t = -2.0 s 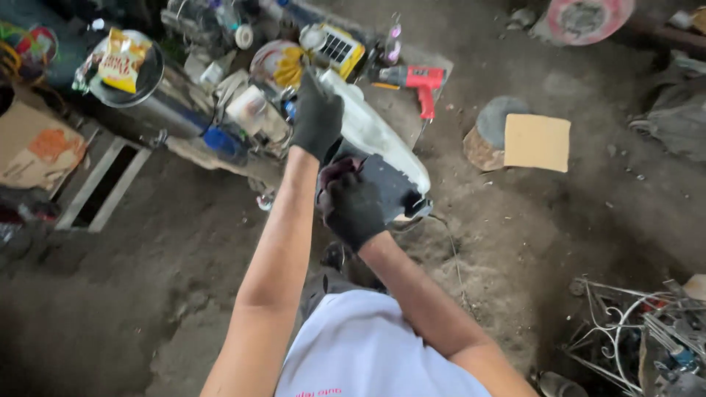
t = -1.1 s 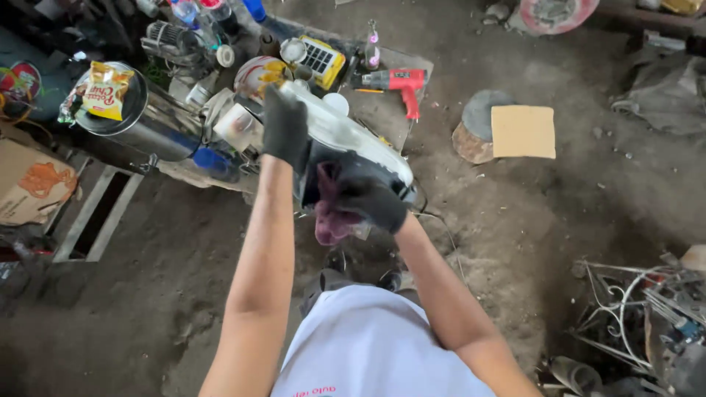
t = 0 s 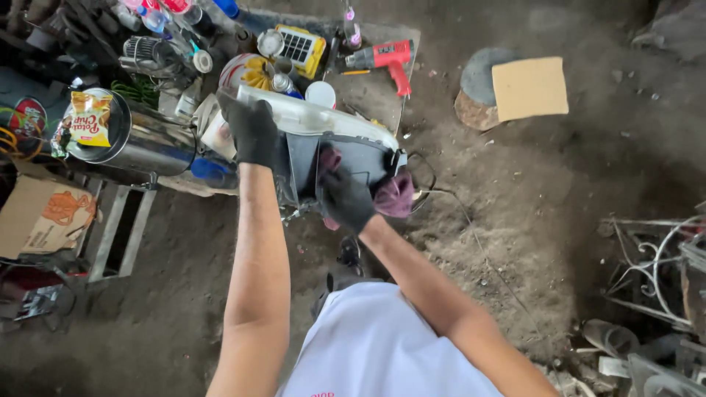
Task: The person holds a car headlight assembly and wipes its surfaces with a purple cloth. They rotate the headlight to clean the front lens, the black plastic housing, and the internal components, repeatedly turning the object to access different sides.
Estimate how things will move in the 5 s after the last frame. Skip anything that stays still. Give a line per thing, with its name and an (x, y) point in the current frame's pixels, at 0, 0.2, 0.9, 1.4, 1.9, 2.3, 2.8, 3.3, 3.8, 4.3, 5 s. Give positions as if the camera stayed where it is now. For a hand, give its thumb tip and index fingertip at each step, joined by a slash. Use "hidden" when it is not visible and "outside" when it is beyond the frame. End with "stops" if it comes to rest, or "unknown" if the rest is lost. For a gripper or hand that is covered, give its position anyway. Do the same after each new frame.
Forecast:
car headlight assembly: (318, 151) (317, 149) (309, 137) (302, 142) (298, 136) (297, 138) (301, 127) (318, 124) (372, 147) (400, 146) (423, 143)
purple wiping cloth: (370, 187) (345, 208) (367, 194) (320, 205) (347, 172) (373, 158) (378, 197) (449, 192) (428, 203) (468, 204) (495, 227)
left hand: (256, 100)/(220, 86) (255, 102)/(215, 81) (248, 91)/(215, 77) (239, 92)/(219, 78) (234, 95)/(211, 77) (234, 98)/(208, 77) (211, 72)/(198, 59) (237, 65)/(230, 50) (342, 127)/(353, 117) (336, 119)/(322, 64) (347, 100)/(350, 47)
right hand: (324, 191)/(320, 176) (323, 217)/(316, 209) (321, 181)/(319, 169) (339, 184)/(334, 174) (339, 151)/(339, 142) (356, 155)/(366, 137) (400, 181)/(396, 176) (465, 178)/(453, 170) (435, 204)/(439, 192) (446, 216)/(446, 210) (507, 227)/(501, 216)

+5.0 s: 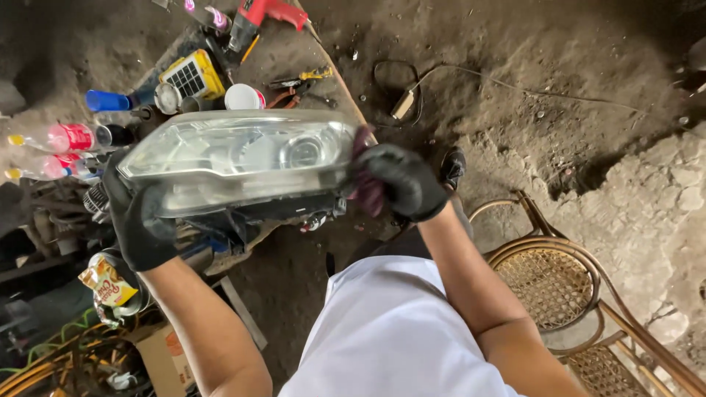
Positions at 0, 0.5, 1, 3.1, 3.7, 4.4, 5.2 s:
car headlight assembly: (237, 168) (249, 171) (239, 163) (257, 151) (260, 163) (258, 174) (261, 181)
purple wiping cloth: (365, 174) (330, 193) (320, 197) (272, 166) (303, 135) (261, 168) (247, 143)
left hand: (153, 190)/(123, 149) (166, 185)/(134, 137) (168, 151)/(135, 126) (214, 98)/(204, 89) (218, 110)/(184, 90) (201, 109)/(209, 103) (190, 98)/(200, 92)
right hand: (375, 166)/(363, 161) (330, 203)/(330, 169) (316, 204)/(312, 189) (273, 162)/(275, 163) (294, 108)/(282, 98) (262, 173)/(256, 168) (254, 150)/(235, 141)

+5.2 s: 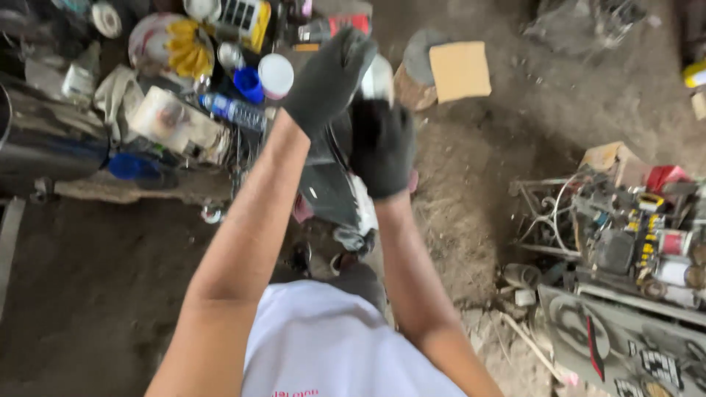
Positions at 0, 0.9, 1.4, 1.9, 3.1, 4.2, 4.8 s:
car headlight assembly: (342, 154) (342, 184) (311, 179) (236, 189) (233, 221) (240, 201) (237, 197)
purple wiping cloth: (370, 121) (393, 176) (352, 186) (290, 243) (226, 166) (235, 182) (236, 182)
left hand: (374, 55)/(369, 53) (377, 108)/(374, 85) (280, 112)/(283, 88) (177, 116)/(186, 105) (201, 153)/(196, 130) (179, 155)/(179, 134) (173, 151)/(173, 131)
right hand: (364, 130)/(366, 113) (382, 161)/(392, 154) (353, 178)/(353, 174) (289, 213)/(292, 203) (228, 178)/(230, 165) (215, 176)/(225, 173) (202, 171)/(209, 161)

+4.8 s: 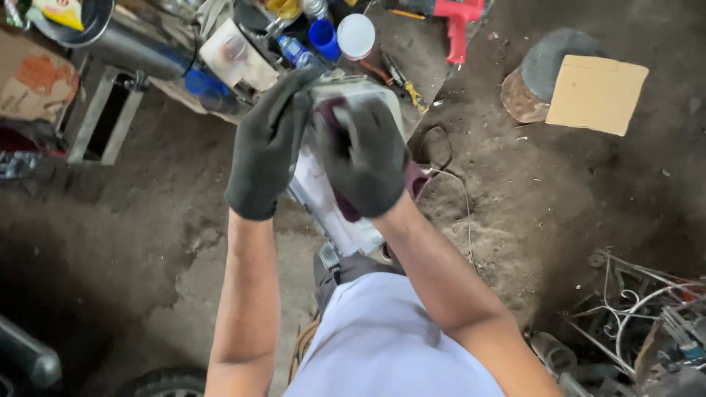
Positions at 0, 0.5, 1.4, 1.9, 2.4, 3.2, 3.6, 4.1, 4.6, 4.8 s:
car headlight assembly: (345, 168) (331, 153) (349, 177) (351, 170) (347, 171) (338, 146) (332, 153) (339, 159) (329, 155) (341, 170)
purple wiping cloth: (351, 152) (371, 171) (379, 174) (379, 168) (384, 169) (367, 191) (373, 185) (383, 168) (397, 144) (384, 153)
left hand: (301, 99)/(309, 74) (263, 79)/(277, 61) (296, 121)/(296, 100) (302, 122)/(301, 98) (298, 120)/(296, 97) (273, 74)/(283, 65) (265, 83)/(275, 72) (259, 76)/(273, 69) (255, 94)/(262, 84) (264, 105)/(275, 94)
right hand: (322, 129)/(332, 121) (319, 159)/(327, 144) (348, 109)/(351, 103) (348, 116)/(354, 103) (336, 114)/(344, 110) (319, 145)/(322, 133) (312, 143)/(315, 135) (327, 105)/(332, 102) (332, 90)/(335, 77) (325, 104)/(335, 96)

